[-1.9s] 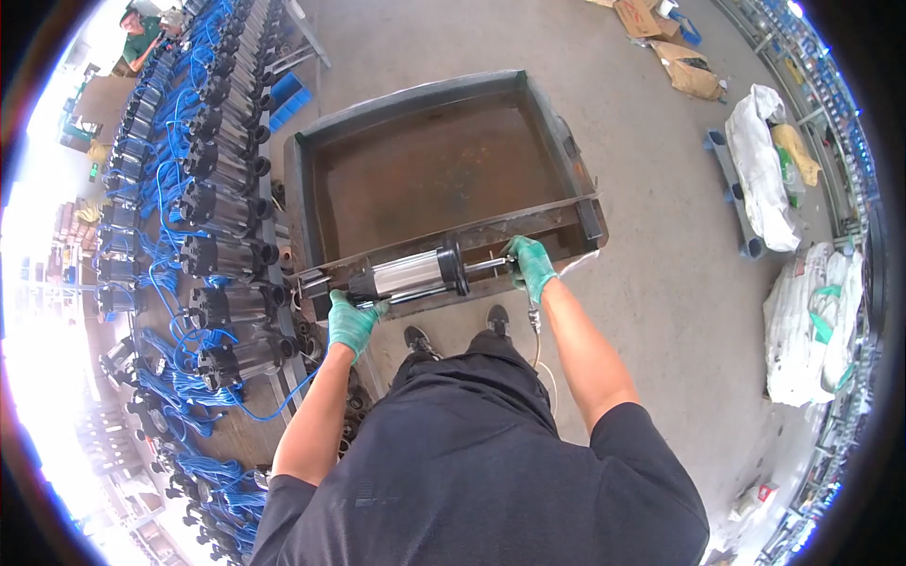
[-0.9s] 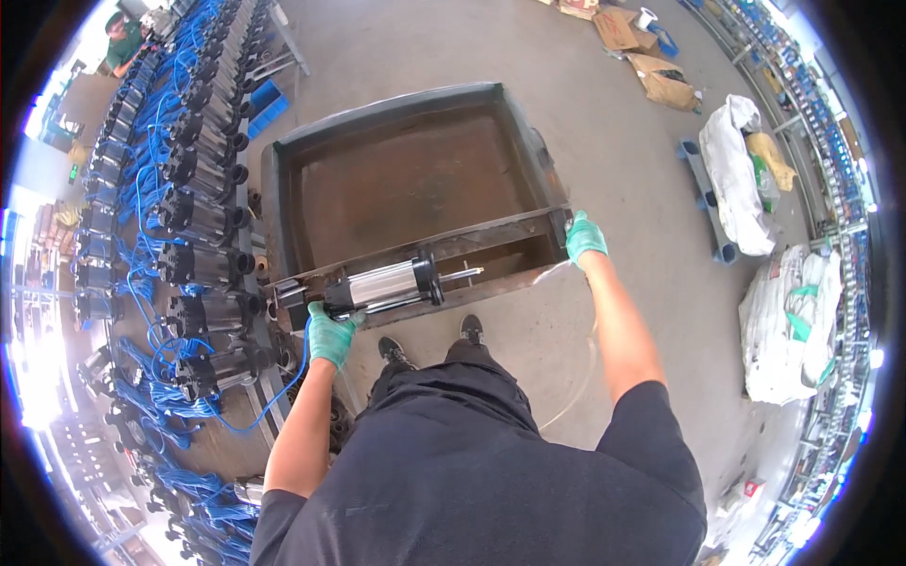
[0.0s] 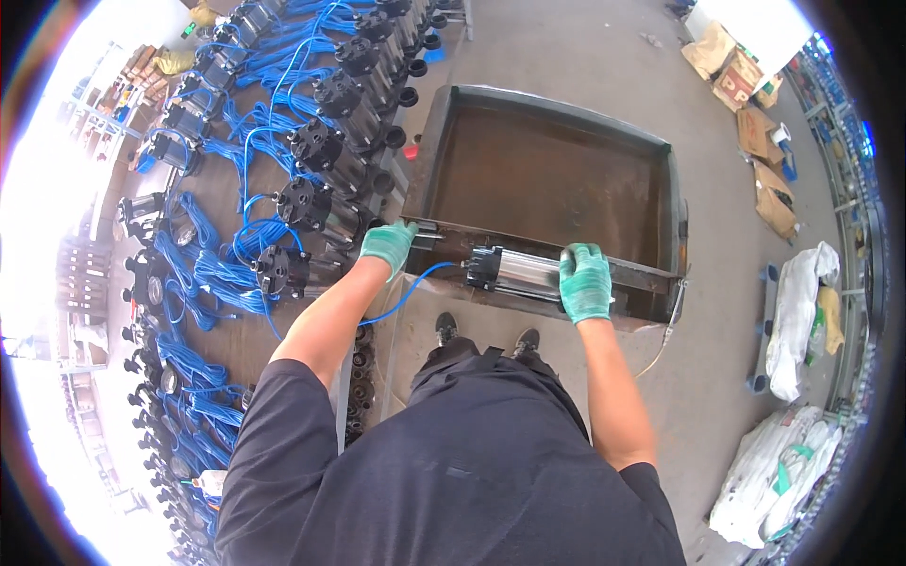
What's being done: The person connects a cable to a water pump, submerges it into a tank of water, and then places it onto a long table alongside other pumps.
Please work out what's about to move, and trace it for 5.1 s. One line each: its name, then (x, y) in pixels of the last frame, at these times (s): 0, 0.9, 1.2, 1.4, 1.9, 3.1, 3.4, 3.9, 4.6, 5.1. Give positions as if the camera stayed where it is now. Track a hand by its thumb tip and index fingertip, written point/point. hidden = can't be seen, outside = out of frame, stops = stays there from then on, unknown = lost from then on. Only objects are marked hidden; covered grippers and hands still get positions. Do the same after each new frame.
metal T-handle adapter: (422, 235) (436, 264) (440, 258) stops
left hand: (402, 237)/(411, 228) (426, 263)/(432, 261) (433, 251)/(439, 252) (439, 250)/(441, 258) (434, 270)/(432, 249) (433, 259)/(439, 255) (422, 265)/(431, 253) (428, 239)/(426, 256) (424, 264)/(414, 251) (430, 259)/(430, 246)

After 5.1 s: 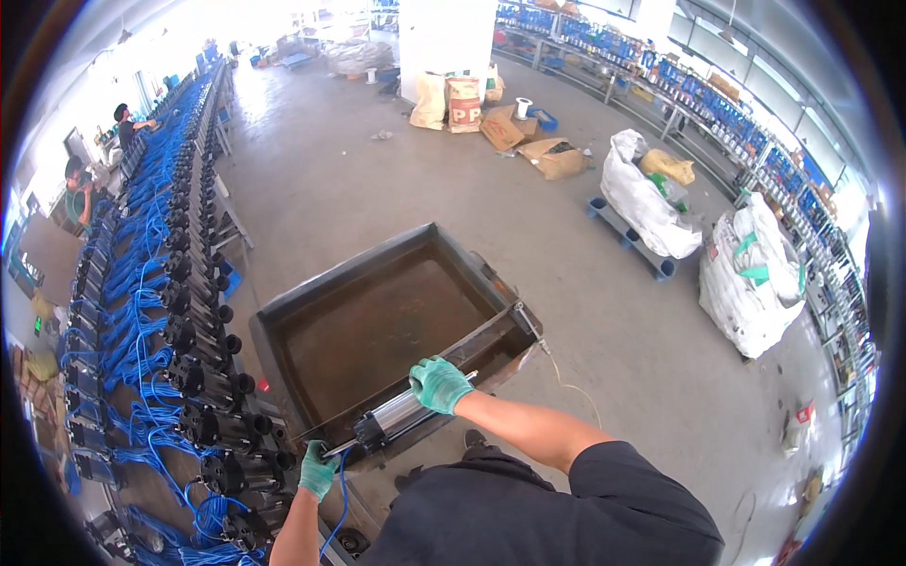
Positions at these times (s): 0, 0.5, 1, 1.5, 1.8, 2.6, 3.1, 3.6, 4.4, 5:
metal air nozzle with hose: (529, 321) (529, 321) (529, 321) (529, 321) (529, 321) (529, 321) (515, 330) (378, 462) (332, 490) (331, 492)
left hand: (338, 454)/(329, 445) (341, 455)/(339, 448) (330, 448)/(332, 453) (324, 435)/(322, 440) (322, 434)/(323, 439) (305, 461)/(307, 464) (331, 470)/(334, 469) (321, 426)/(338, 431) (310, 447)/(322, 456) (315, 447)/(325, 453)
right hand: (415, 380)/(418, 378) (414, 380)/(418, 378) (414, 381)/(418, 379) (415, 379)/(420, 378) (416, 379)/(420, 376) (495, 341)/(500, 333) (516, 337)/(512, 345) (404, 469)/(391, 455) (414, 383)/(413, 379) (415, 384)/(413, 380)

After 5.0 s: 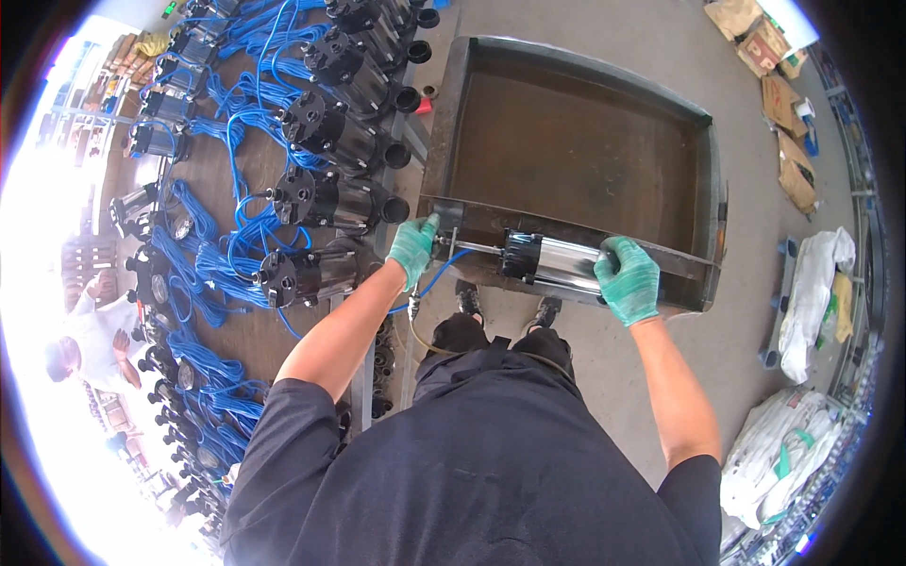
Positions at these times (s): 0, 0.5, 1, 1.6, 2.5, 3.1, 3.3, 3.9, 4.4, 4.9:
steel and black pump with blue cable: (566, 265) (570, 266) (570, 266) (569, 268) (634, 225) (586, 187) (569, 182) (552, 180) (556, 176) (560, 177)
metal air nozzle with hose: (416, 277) (495, 277) (716, 315) (711, 300) stops
metal T-handle adapter: (469, 246) (489, 257) (489, 257) (489, 257) (514, 177) (506, 169) (492, 168) (488, 171) stops
left hand: (437, 217)/(443, 230) (460, 194)/(472, 210) (423, 289)/(408, 281) (430, 325)/(422, 311) (468, 273)/(466, 247) (469, 179)/(471, 175) (467, 180)/(465, 177) (462, 175)/(455, 177) stops
right hand: (608, 255)/(609, 249) (571, 300)/(574, 284) (702, 337)/(704, 334) (683, 296)/(696, 280) (697, 236)/(687, 232) (617, 177)/(620, 171) (600, 178)/(602, 167) (590, 182)/(591, 170) (612, 192)/(609, 175) (687, 221)/(687, 224)

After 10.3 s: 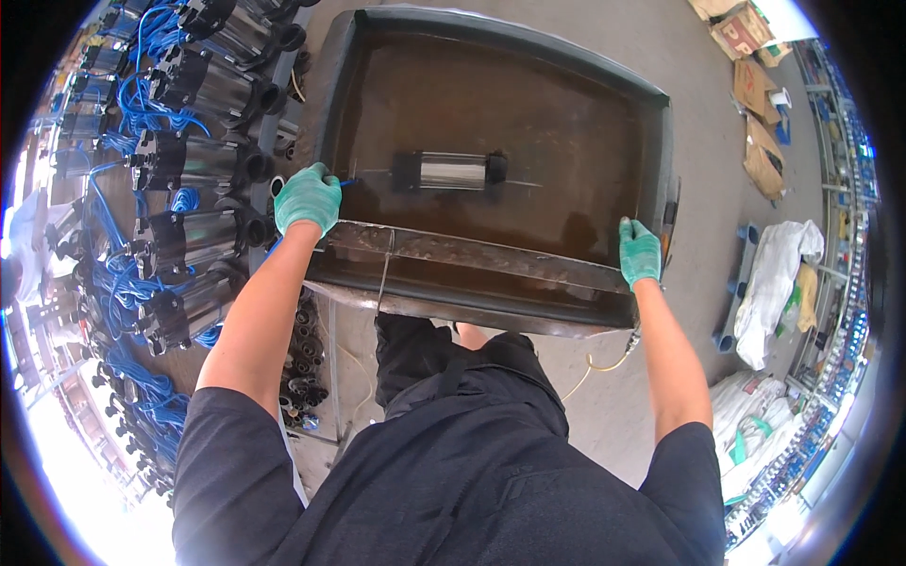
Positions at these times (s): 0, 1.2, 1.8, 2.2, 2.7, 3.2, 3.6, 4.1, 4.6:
steel and black pump with blue cable: (453, 171) (450, 176) (450, 176) (493, 187) (452, 287) (447, 281) stops
metal T-handle adapter: (368, 171) (363, 172) (365, 175) (370, 175) (294, 276) (320, 271) (337, 263) stops
left hand: (328, 178)/(325, 178) (340, 178)/(333, 179) (337, 174)/(335, 175) (300, 157)/(306, 149) (217, 329)/(221, 314) (323, 343)/(304, 319) (313, 271)/(322, 250) (333, 237)/(332, 244) (322, 275)/(327, 248)
right hand: (625, 218)/(629, 223) (494, 178)/(507, 154) (496, 170)/(511, 145) (553, 184)/(554, 164) (532, 277)/(528, 268) (500, 288)/(506, 274) stops

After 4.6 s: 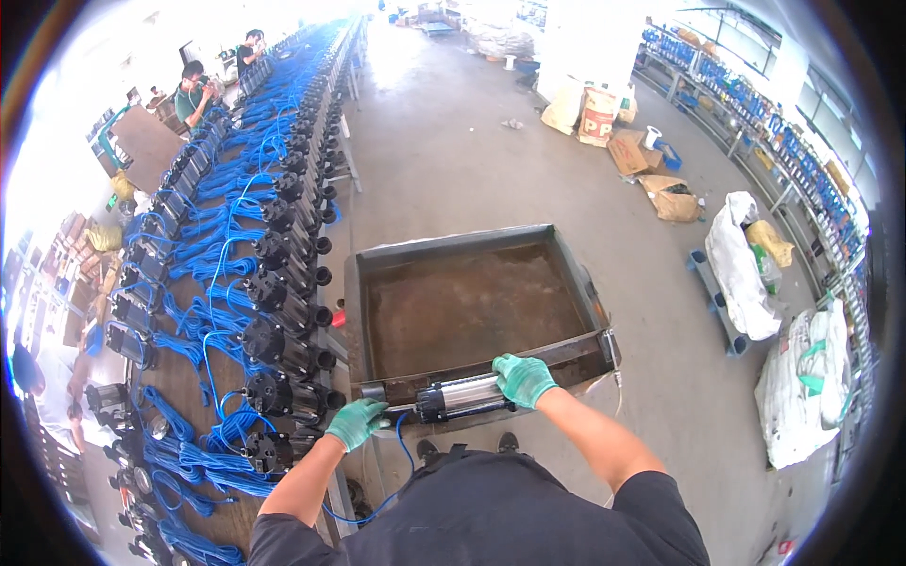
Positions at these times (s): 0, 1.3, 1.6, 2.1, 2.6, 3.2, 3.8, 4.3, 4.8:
metal T-handle adapter: (396, 409) (397, 410) (396, 409) (375, 404) (370, 396) stops
left hand: (386, 423)/(385, 404) (386, 395)/(393, 406) (385, 407)/(386, 402) (357, 399)/(366, 407) (413, 410)/(401, 396) (441, 424)/(417, 397) stops
right hand: (501, 377)/(501, 370) (507, 374)/(504, 369) (508, 373)/(505, 369) (508, 373)/(505, 368) (526, 354)/(531, 348) (530, 394)/(538, 384) (537, 397)/(540, 387) (537, 376)/(532, 382) (538, 394)/(530, 383)

